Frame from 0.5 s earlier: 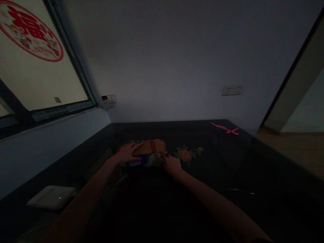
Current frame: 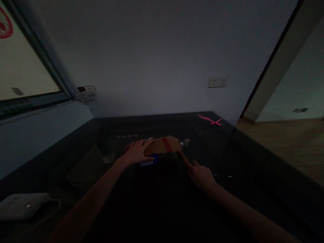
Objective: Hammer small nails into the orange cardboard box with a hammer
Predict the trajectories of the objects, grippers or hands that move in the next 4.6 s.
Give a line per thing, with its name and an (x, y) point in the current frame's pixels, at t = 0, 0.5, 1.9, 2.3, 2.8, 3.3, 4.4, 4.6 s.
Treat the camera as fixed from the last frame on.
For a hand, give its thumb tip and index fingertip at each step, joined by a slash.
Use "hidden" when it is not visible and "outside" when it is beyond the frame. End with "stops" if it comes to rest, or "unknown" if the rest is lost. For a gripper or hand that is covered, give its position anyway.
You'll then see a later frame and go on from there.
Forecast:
orange cardboard box: (157, 149) (186, 153) stops
wooden-handled hammer: (189, 165) (212, 169) (216, 172) (216, 171) (217, 172) (217, 173) (218, 172) (219, 170)
small metal nail: hidden hidden hidden hidden (154, 176) (151, 175) (147, 172) (149, 159)
left hand: (153, 159)/(153, 140) (184, 166)/(181, 143) (157, 183)/(157, 168) (164, 181)/(160, 167) (150, 176)/(151, 175) (146, 179)/(147, 179) (143, 174)/(146, 173) (148, 161)/(149, 161)
right hand: (190, 170)/(183, 161) (209, 168)/(204, 160) (210, 166)/(207, 165) (209, 166)/(208, 165) (209, 167)/(208, 164) (210, 168)/(208, 165) (211, 168)/(210, 167) (215, 169)/(213, 166)

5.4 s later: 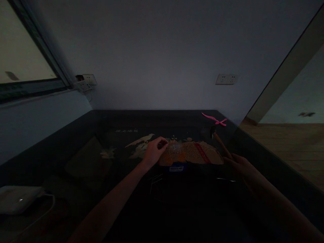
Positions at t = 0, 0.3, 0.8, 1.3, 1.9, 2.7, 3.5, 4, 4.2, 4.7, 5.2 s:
wooden-handled hammer: (230, 157) (227, 147) (203, 160) (204, 158) (202, 163) (202, 163) (203, 164) (202, 166) (204, 161) (204, 162) (212, 169)
right hand: (224, 157)/(221, 159) (220, 153)/(217, 152) (196, 166)/(188, 157) (197, 165)/(189, 157) (198, 169)/(191, 166) (197, 170)/(193, 169) (198, 171)/(194, 170) (198, 173)/(193, 172) (198, 171)/(195, 170) (199, 171)/(197, 171) (206, 175)/(199, 168)

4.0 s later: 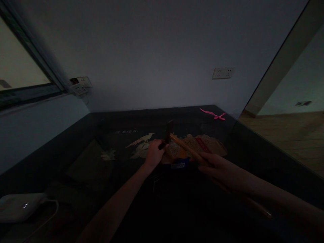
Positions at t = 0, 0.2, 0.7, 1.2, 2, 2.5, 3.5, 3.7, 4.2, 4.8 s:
wooden-handled hammer: (204, 161) (205, 156) (205, 157) (214, 163) (214, 164) (213, 168) (213, 166) (212, 167) (214, 166) (209, 163)
small metal nail: hidden hidden hidden hidden hidden (158, 173) (173, 139) (172, 141) (172, 144) (171, 143)
left hand: (167, 145)/(167, 145) (167, 145)/(168, 145) (167, 145)/(168, 145) (167, 145)/(168, 145) (153, 170)/(155, 170) (155, 171)/(155, 172) (172, 140)/(171, 139) (171, 141)/(171, 140) (171, 144)/(172, 143) (171, 144)/(171, 142)
right hand: (199, 169)/(195, 167) (199, 166)/(196, 165) (200, 166)/(198, 167) (208, 170)/(200, 163) (213, 179)/(205, 168) (212, 181)/(203, 170) (211, 178)/(203, 165) (211, 178)/(203, 166) (210, 174)/(203, 163) (204, 169)/(199, 166)

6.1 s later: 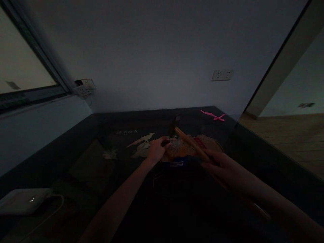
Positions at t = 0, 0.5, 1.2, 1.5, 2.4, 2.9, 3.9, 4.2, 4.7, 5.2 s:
wooden-handled hammer: (207, 157) (205, 160) (201, 160) (200, 161) (203, 158) (205, 157) (203, 158) (204, 159) (206, 159) (208, 164)

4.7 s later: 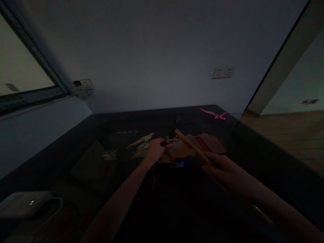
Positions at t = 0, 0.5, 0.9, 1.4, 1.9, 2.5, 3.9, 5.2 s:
wooden-handled hammer: (207, 161) (209, 166) (209, 164) (209, 167) (209, 167) (208, 167) (207, 167) (209, 161)
small metal nail: hidden hidden hidden (159, 175) (157, 172) (162, 147) (174, 142) (170, 144)
left hand: (169, 145)/(169, 144) (169, 145)/(168, 142) (153, 164)/(151, 166) (154, 182)/(155, 181) (151, 172)/(153, 171) (163, 149)/(160, 141) (173, 142)/(174, 141) (172, 144)/(173, 142)
right hand: (201, 168)/(196, 164) (204, 173)/(197, 161) (206, 174)/(200, 162) (205, 176)/(198, 163) (205, 176)/(198, 164) (204, 175)/(197, 163) (201, 172)/(196, 163) (203, 167)/(196, 163)

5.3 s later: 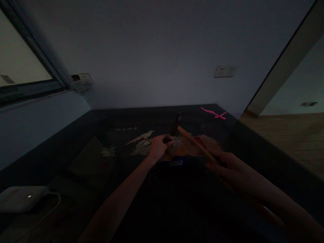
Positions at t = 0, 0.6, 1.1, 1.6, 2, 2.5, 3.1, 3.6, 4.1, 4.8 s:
wooden-handled hammer: (212, 158) (209, 164) (212, 163) (218, 167) (216, 168) (214, 170) (214, 170) (217, 169) (218, 171) (221, 170)
small metal nail: hidden hidden hidden hidden hidden hidden hidden hidden (151, 175) (168, 136)
left hand: (172, 142)/(173, 141) (171, 143)/(172, 141) (172, 143)/(173, 141) (167, 143)/(167, 139) (167, 143)/(168, 143) (168, 143)/(169, 143) (167, 144)/(168, 144) (163, 143)/(162, 139) (147, 177)/(147, 179) (165, 138)/(167, 137)
right hand: (204, 166)/(198, 159) (205, 169)/(198, 162) (205, 169)/(198, 161) (210, 172)/(203, 162) (210, 173)/(203, 161) (209, 174)/(201, 162) (209, 173)/(200, 164) (210, 174)/(202, 162) (214, 179)/(206, 166) (217, 179)/(209, 166)

